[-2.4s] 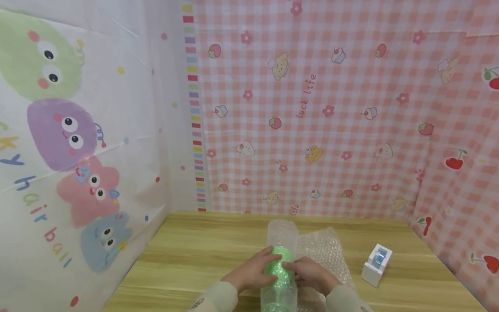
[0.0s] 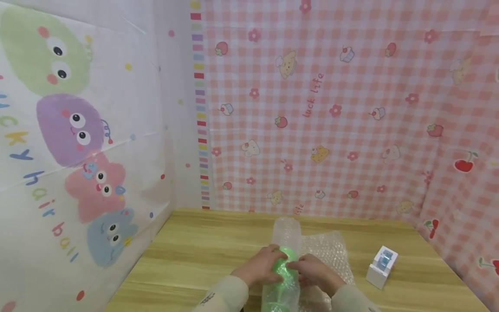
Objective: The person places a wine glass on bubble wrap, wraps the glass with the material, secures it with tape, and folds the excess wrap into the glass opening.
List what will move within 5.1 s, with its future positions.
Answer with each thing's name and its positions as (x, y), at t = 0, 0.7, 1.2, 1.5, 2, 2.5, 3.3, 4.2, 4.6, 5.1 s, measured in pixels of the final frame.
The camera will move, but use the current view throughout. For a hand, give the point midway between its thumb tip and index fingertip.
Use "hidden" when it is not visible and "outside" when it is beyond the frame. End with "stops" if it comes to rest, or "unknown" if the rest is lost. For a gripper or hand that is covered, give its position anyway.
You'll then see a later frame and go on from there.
green wine glass: (283, 279) (282, 278) (282, 277) (287, 278) (290, 278) (291, 278) (290, 277) (295, 279) (297, 280) (286, 279)
left hand: (283, 265) (280, 263) (279, 263) (283, 264) (287, 265) (288, 262) (288, 263) (293, 264) (296, 264) (288, 263)
right hand: (286, 262) (288, 263) (286, 257) (292, 259) (293, 260) (297, 261) (298, 263) (302, 264) (305, 264) (296, 266)

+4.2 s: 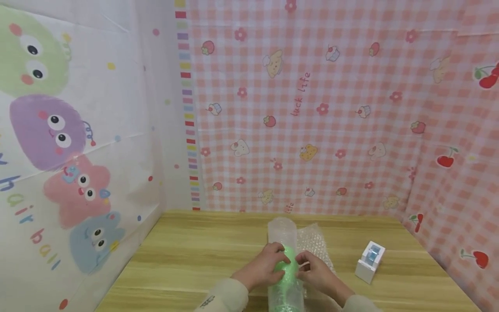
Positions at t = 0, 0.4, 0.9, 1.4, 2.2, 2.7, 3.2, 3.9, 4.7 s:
green wine glass: (285, 277) (288, 278) (276, 278) stops
clear bubble wrap sheet: (292, 263) (293, 264) (284, 263) (279, 264) stops
left hand: (283, 263) (286, 262) (278, 261) (275, 260) (269, 260) (274, 260) stops
right hand: (292, 262) (295, 262) (287, 264) (282, 260) stops

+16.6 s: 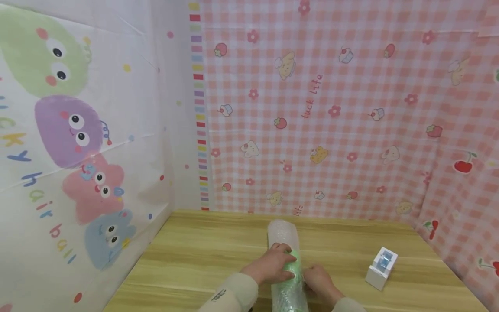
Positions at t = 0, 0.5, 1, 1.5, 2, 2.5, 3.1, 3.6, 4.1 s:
green wine glass: (288, 279) (286, 278) (286, 278) (284, 277) (283, 277) (277, 275) (279, 277) (276, 277) (273, 277)
clear bubble wrap sheet: (287, 267) (286, 266) (285, 266) (283, 265) (283, 266) (277, 264) (279, 264) (277, 264) (273, 263)
left hand: (292, 263) (290, 263) (287, 262) (285, 259) (279, 259) (267, 260) (267, 260) (266, 255) (263, 253)

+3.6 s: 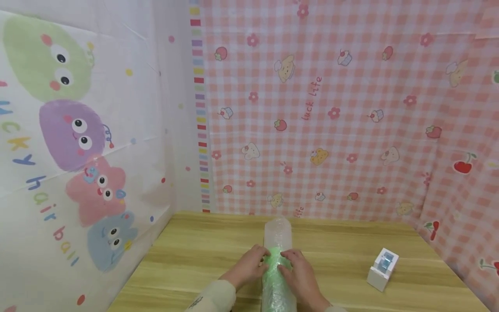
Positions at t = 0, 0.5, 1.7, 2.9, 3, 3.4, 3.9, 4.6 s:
right hand: (277, 256) (271, 255) (268, 260) (278, 264) (278, 265) (282, 268) (297, 271) (357, 251)

